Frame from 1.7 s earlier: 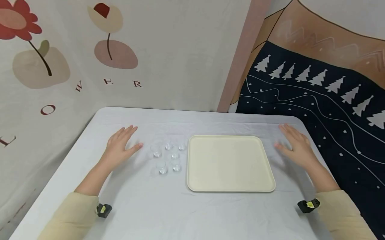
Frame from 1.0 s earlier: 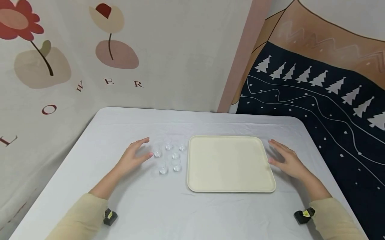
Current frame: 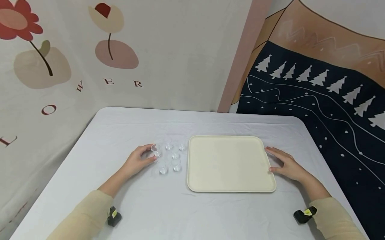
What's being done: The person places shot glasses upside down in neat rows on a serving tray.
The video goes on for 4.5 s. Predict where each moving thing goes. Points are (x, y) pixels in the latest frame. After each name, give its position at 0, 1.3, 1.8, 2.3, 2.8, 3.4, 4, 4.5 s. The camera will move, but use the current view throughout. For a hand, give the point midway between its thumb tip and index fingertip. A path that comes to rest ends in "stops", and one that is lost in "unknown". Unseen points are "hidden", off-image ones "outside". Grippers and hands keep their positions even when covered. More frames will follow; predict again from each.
clear shot glass: (156, 151) (153, 150) (147, 145) (149, 141) (160, 140) (181, 145) (200, 151) (209, 154)
left hand: (150, 151) (149, 153) (144, 149) (145, 146) (153, 144) (172, 147) (192, 150) (207, 150)

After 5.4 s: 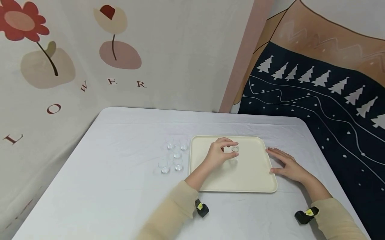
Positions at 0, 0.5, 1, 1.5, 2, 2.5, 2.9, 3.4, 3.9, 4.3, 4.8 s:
clear shot glass: (234, 152) (247, 152) (256, 152) (261, 154) stops
left hand: (233, 149) (247, 149) (257, 150) (261, 152) (263, 153) (262, 150) (260, 147) (249, 149) (231, 151) (213, 152) (186, 154)

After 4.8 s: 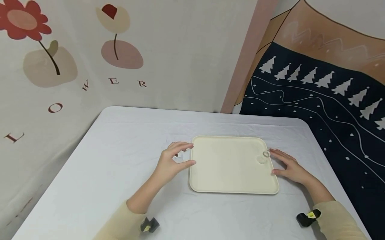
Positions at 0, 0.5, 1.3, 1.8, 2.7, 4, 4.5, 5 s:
clear shot glass: (165, 167) (165, 167) (165, 167) (165, 167) (164, 165) (179, 156) (200, 151) (216, 148)
left hand: (188, 154) (169, 157) (160, 163) (162, 169) (160, 168) (177, 158) (193, 153) (208, 148)

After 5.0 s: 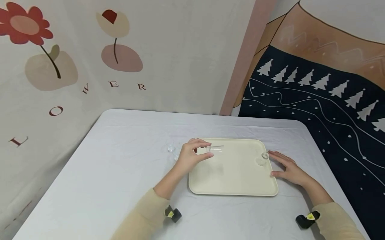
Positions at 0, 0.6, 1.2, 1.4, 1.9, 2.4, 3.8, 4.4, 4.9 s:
clear shot glass: (215, 149) (229, 152) (244, 155) (246, 156) (250, 159) stops
left hand: (207, 150) (226, 149) (244, 153) (246, 153) (250, 156) (249, 155) (217, 156) (187, 159) (175, 163)

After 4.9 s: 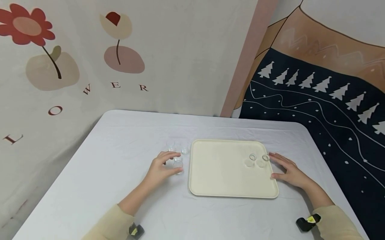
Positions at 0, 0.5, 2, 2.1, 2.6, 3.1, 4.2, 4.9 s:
clear shot glass: (178, 169) (178, 169) (177, 166) (178, 165) (190, 164) (203, 158) (230, 157) (237, 160)
left hand: (176, 163) (173, 167) (173, 171) (174, 170) (181, 166) (196, 158) (230, 153) (236, 157)

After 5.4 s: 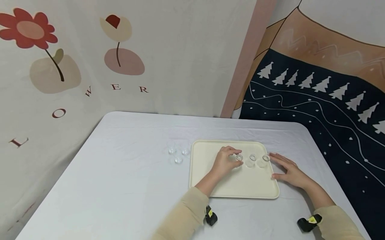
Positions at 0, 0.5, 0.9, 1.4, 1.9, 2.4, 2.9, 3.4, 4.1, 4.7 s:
left hand: (237, 157) (234, 153) (223, 151) (204, 150) (182, 152) (172, 155) (170, 156) (172, 159) stops

